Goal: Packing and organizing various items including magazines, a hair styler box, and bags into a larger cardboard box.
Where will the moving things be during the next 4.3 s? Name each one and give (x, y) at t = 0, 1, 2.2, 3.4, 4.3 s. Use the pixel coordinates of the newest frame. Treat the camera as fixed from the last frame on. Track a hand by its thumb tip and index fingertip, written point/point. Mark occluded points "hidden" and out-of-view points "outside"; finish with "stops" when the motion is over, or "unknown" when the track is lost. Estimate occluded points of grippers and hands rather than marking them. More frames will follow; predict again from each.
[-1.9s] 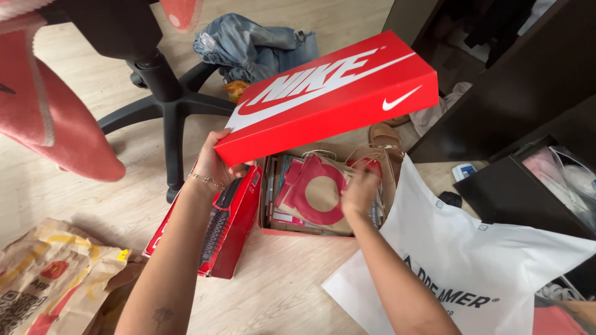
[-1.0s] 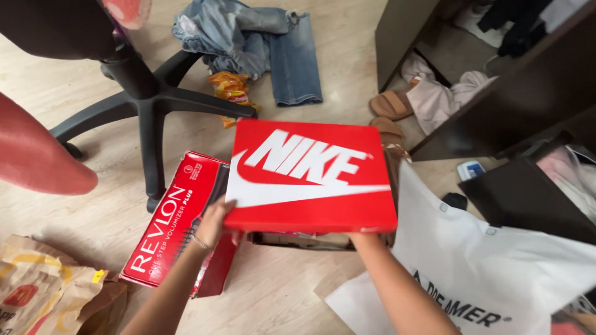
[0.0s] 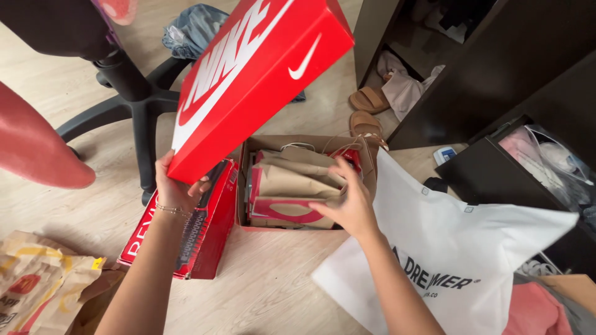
red Nike shoebox lid: (250, 79) (182, 159) (142, 189) (163, 184) (163, 184)
brown paper bag with red e logo: (296, 191) (298, 211) (368, 177) (314, 192) (330, 190)
left hand: (167, 152)/(198, 155) (85, 196)/(101, 199) (87, 216)/(60, 236) (320, 218)/(311, 178) (366, 200)/(364, 165)
right hand: (308, 207)/(343, 151) (281, 253)/(278, 221) (426, 192)/(431, 184) (352, 221)/(350, 187) (384, 183)/(388, 191)

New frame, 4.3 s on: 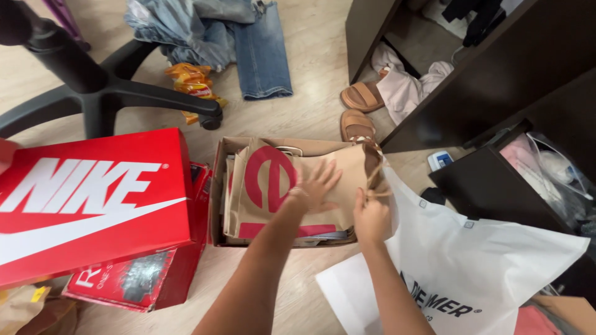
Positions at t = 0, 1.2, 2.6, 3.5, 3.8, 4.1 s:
brown paper bag with red e logo: (303, 191) (293, 188) (283, 189) (278, 190) (277, 189) (275, 183)
left hand: (340, 205)/(339, 166) (323, 194)/(326, 158) (282, 221)/(271, 169) (271, 184)/(247, 156) (270, 184)/(242, 157) (265, 184)/(238, 158)
right hand: (360, 189)/(364, 196) (375, 162)/(345, 168) (291, 184)/(303, 157) (290, 188)/(307, 160) stops

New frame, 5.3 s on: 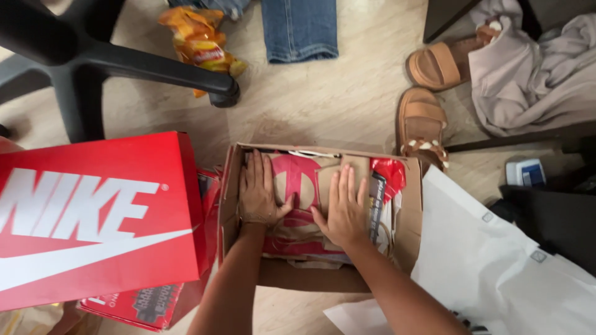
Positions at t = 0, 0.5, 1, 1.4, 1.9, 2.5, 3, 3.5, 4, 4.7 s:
brown paper bag with red e logo: (305, 205) (305, 219) (312, 245) (335, 279) outside stops
white Dreamer tote bag: (489, 279) (489, 279) (489, 279) (489, 279) (450, 311) outside outside (518, 261) (489, 224) (424, 223)
left hand: (294, 195)/(263, 156) (293, 194)/(266, 158) (286, 192)/(291, 169) (317, 208)/(310, 192) (461, 324)/(426, 287) (423, 315)/(390, 269) outside/(475, 326) (366, 272)/(381, 229) (337, 198)/(333, 186) (351, 199)/(354, 179)
right hand: (313, 207)/(340, 172) (311, 207)/(336, 172) (330, 200)/(337, 176) outside outside outside outside outside outside outside/(575, 304)

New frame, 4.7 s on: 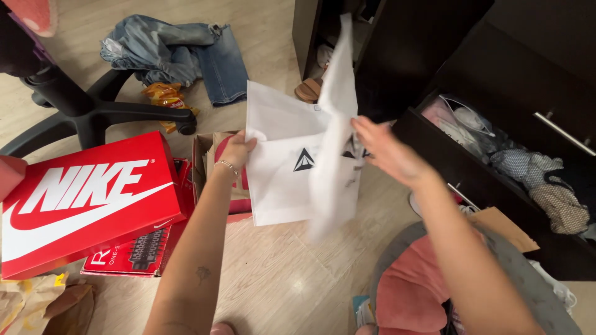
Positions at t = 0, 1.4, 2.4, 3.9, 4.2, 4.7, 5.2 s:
white Dreamer tote bag: (317, 149) (326, 122) (292, 148) (341, 177) (320, 126) (326, 174) (325, 135)
left hand: (256, 139)/(256, 130) (228, 121)/(226, 105) (250, 143)/(257, 118) (253, 100)/(249, 83) (258, 62)/(234, 12) (282, 134)/(248, 129) (260, 125)/(253, 77)
right hand: (393, 121)/(360, 117) (416, 134)/(420, 131) (339, 136)/(357, 111) (396, 183)/(393, 178) (373, 156)/(370, 151) (364, 156)/(370, 146) (377, 148)/(399, 124)

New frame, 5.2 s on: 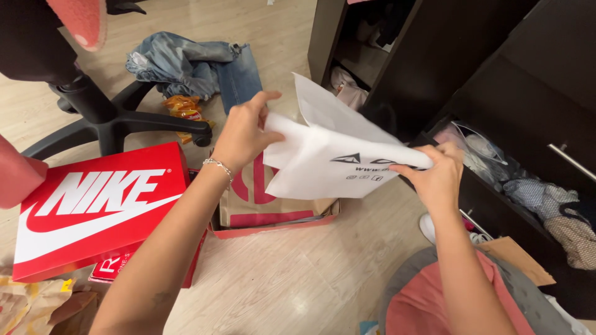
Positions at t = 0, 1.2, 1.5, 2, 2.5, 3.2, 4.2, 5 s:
brown paper bag with red e logo: (265, 191) (265, 191) (265, 191) (259, 186) (227, 182) hidden (271, 190) (271, 190)
white Dreamer tote bag: (340, 154) (397, 169) (494, 100) (430, 111) (278, 177) (265, 174) (265, 184) (268, 177)
left hand: (281, 141)/(278, 96) (352, 132)/(355, 117) (359, 170)/(374, 155) (305, 175)/(302, 170) (261, 188)/(248, 174) (292, 188)/(289, 149) (281, 212)/(283, 185) (268, 191)/(256, 156)
right hand: (390, 169)/(412, 148) (442, 172)/(446, 155) (524, 164)/(523, 139) (449, 181)/(436, 147) (286, 218)/(272, 201) (228, 219)/(237, 187) (283, 162)/(299, 149) (266, 172)/(281, 147)

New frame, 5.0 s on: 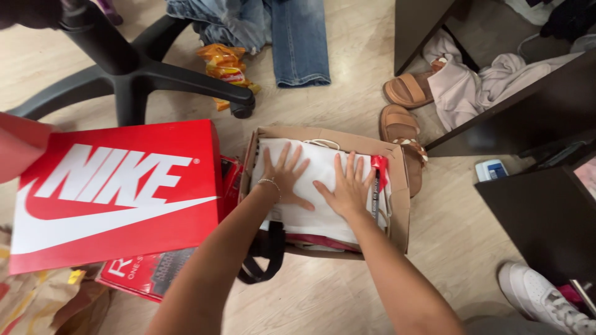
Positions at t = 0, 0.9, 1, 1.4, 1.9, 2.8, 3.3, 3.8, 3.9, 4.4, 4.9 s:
red Nike shoebox lid: (116, 193) (116, 193) (116, 193) (116, 193) (116, 193) (116, 193) (116, 193) (130, 183) (125, 185) (122, 191) (156, 192)
white Dreamer tote bag: (315, 191) (308, 186) (309, 181) (312, 187) (321, 194) (311, 198) (307, 214) (323, 207) (317, 209) (322, 209) (328, 207)
open cardboard shoebox: (324, 193) (324, 193) (324, 193) (324, 193) (324, 193) (321, 205) (312, 221) (322, 222) stops
left hand: (312, 213)/(306, 159) (301, 235)/(297, 221) (311, 216)/(299, 211) (305, 225)/(309, 207) (293, 233)/(298, 162) (314, 250)/(312, 205) (308, 246)/(325, 185) (291, 221)/(313, 191) (319, 233)/(330, 186) (324, 241)/(328, 190) (330, 220)/(331, 190)
right hand: (314, 184)/(340, 154) (315, 182)/(344, 152) (316, 180)/(344, 152) (310, 230)/(318, 199) (319, 256)/(327, 194) (320, 267)/(351, 203) (340, 224)/(356, 197) (196, 205)/(226, 178) (199, 210)/(234, 185) (184, 222)/(219, 195) (221, 182)/(226, 182)

